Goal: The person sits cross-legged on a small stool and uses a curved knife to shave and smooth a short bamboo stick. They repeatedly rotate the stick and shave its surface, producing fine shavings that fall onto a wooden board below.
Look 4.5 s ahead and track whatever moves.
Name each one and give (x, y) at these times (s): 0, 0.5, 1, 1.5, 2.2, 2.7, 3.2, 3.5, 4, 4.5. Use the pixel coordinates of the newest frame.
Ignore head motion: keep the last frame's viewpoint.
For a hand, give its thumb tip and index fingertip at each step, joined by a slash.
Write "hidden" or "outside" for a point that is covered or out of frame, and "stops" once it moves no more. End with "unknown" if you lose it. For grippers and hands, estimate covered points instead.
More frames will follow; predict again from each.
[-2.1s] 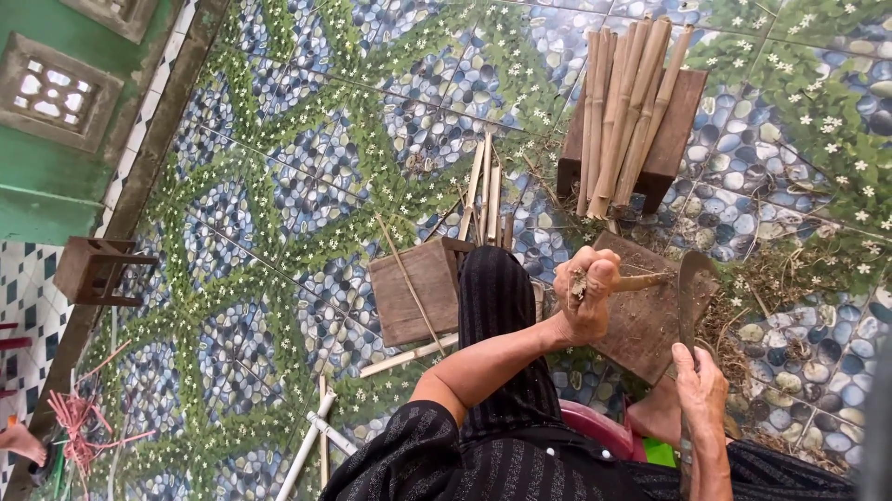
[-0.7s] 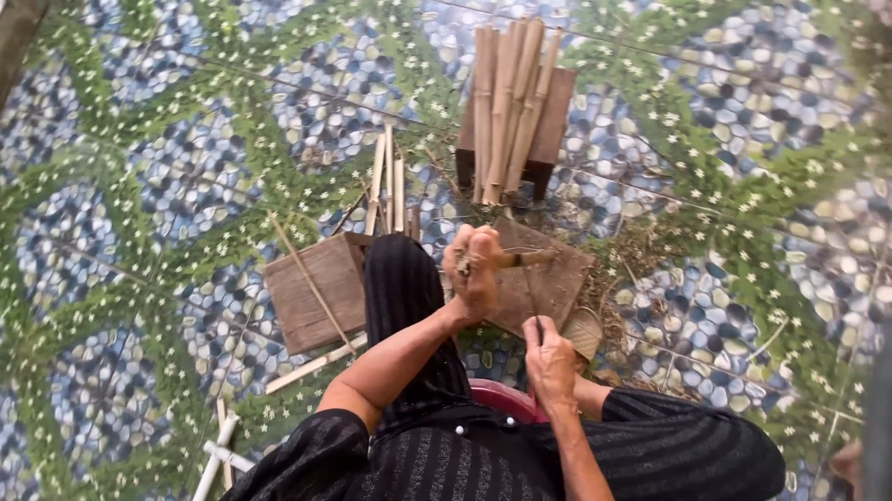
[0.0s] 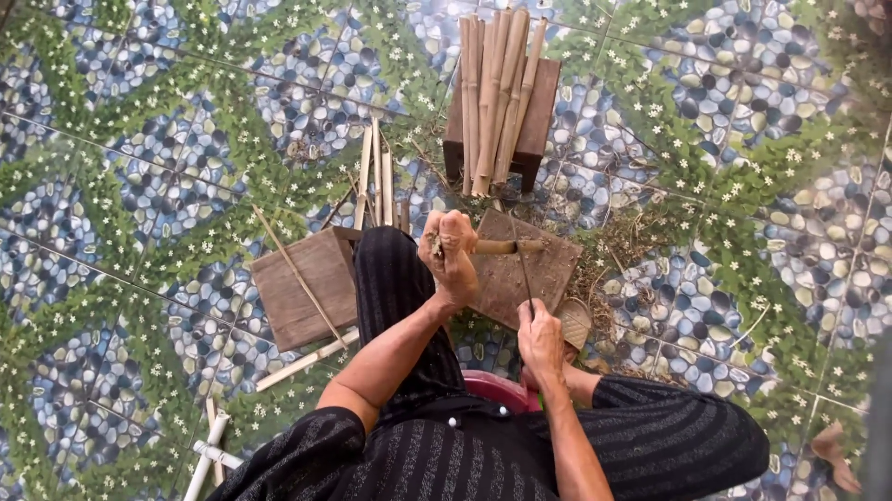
short bamboo stick: (488, 246) (486, 247) (499, 249) (496, 248) (506, 277) (495, 287) (518, 296) (529, 310) (495, 261) (488, 268)
curved knife with long handle: (528, 289) (517, 293) (525, 295) (525, 294) (565, 296) (510, 299) (538, 241) (543, 254) (516, 298) (515, 302)
left hand: (443, 214)/(465, 240) (448, 217)/(461, 240) (465, 211)/(467, 241) (468, 211)/(479, 240) (486, 257)/(491, 282) (474, 278)/(481, 303) (548, 282)/(548, 295) (559, 294)/(558, 304) (469, 249)/(484, 266) (454, 257)/(463, 282)
right hand: (524, 308)/(519, 313) (513, 312)/(510, 317) (523, 309)/(521, 313) (520, 311)/(517, 314) (546, 306)/(536, 307) (498, 311)/(508, 277) (513, 282)/(523, 257) (525, 285)/(536, 256) (509, 310)/(509, 315) (512, 314)/(516, 317)

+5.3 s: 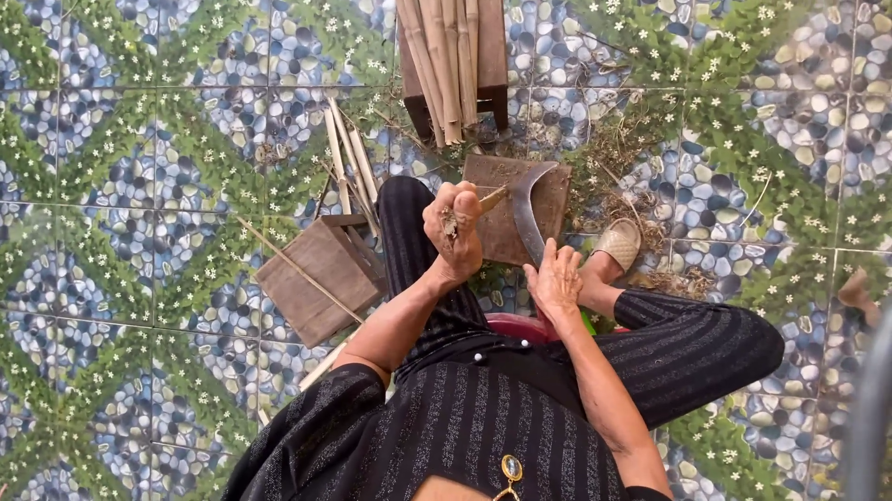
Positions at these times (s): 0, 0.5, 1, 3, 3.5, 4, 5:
short bamboo stick: (482, 205) (484, 209) (505, 196) (487, 215) (485, 201) (461, 200) (446, 214)
curved knife with long handle: (534, 248) (552, 266) (552, 266) (552, 266) (532, 231) (512, 227) (506, 229)
left hand: (463, 192)/(474, 213) (459, 192)/(471, 212) (490, 192)/(504, 201) (501, 188)/(506, 206) (463, 179)/(476, 199) (413, 172)/(437, 196) (388, 208)/(410, 229)

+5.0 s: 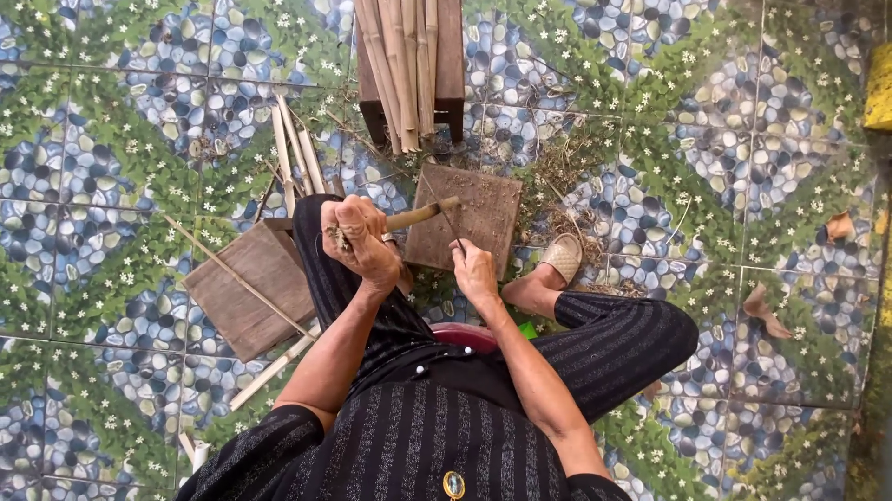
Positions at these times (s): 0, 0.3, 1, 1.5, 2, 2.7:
short bamboo stick: (399, 221) (400, 223) (412, 224) (414, 220) (423, 223) (440, 221)
left hand: (337, 212)/(360, 235) (342, 211)/(362, 226) (371, 210)/(390, 231) (379, 209)/(398, 232) (393, 217)/(406, 243) (438, 235)/(436, 255)

